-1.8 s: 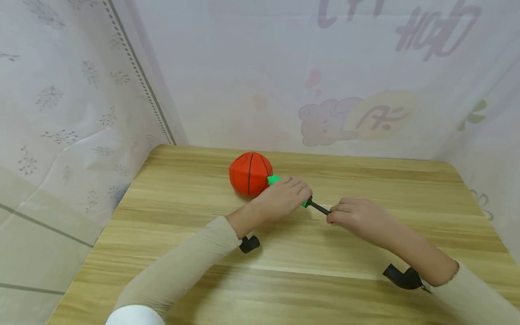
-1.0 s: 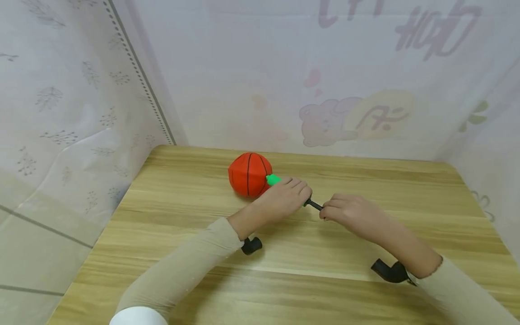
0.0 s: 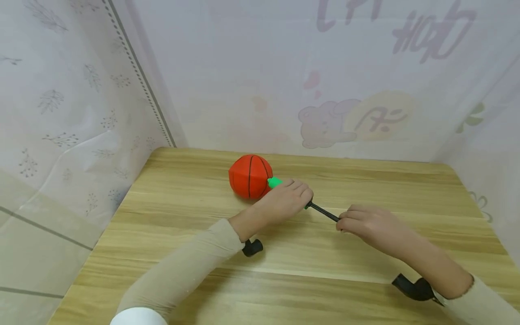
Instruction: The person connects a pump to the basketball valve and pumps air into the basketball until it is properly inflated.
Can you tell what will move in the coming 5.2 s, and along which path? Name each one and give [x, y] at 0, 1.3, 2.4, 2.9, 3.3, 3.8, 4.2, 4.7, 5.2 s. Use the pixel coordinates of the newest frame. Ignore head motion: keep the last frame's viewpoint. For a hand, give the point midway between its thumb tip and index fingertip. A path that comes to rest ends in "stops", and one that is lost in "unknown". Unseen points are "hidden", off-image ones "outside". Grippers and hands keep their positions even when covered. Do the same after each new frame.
right hand: [335, 233] [338, 236] [349, 244] [320, 222] [318, 223] [349, 242] [320, 224] [329, 231] [339, 234]

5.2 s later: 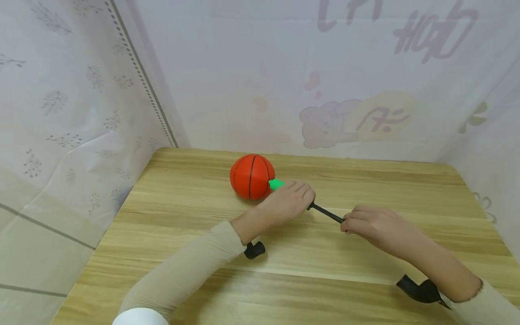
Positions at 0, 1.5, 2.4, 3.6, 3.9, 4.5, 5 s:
right hand: [340, 234] [325, 223] [355, 241] [354, 237] [331, 224] [350, 235] [337, 226]

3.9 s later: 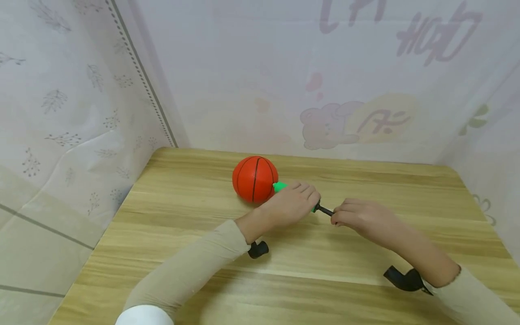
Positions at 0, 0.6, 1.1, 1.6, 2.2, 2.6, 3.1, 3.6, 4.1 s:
right hand: [331, 227] [350, 238] [337, 229] [330, 227] [352, 239] [323, 222] [357, 239] [340, 230] [326, 225]

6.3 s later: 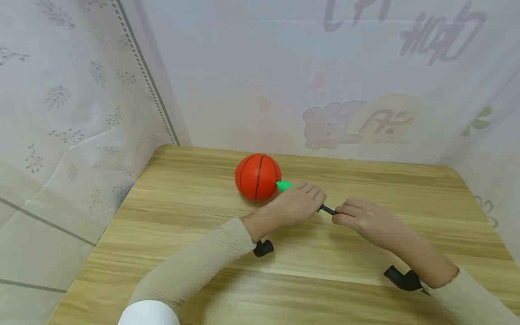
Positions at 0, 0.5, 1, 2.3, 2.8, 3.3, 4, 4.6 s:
small orange basketball: [258, 177] [258, 177] [266, 184] [269, 194] stops
green hand pump with black plunger: [305, 198] [311, 197] [314, 200] [319, 206] [323, 205] [326, 205] [329, 205] [332, 207]
left hand: [312, 203] [315, 203] [281, 190] [284, 195] [287, 196] stops
right hand: [333, 223] [332, 217] [342, 217] [289, 201] [292, 206] [295, 208] [298, 209] [301, 211]

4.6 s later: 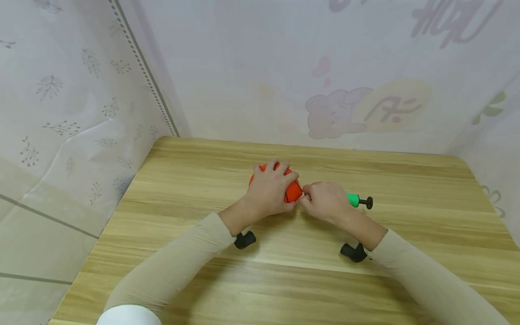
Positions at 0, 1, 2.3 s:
green hand pump with black plunger: [336, 197] hidden [356, 203]

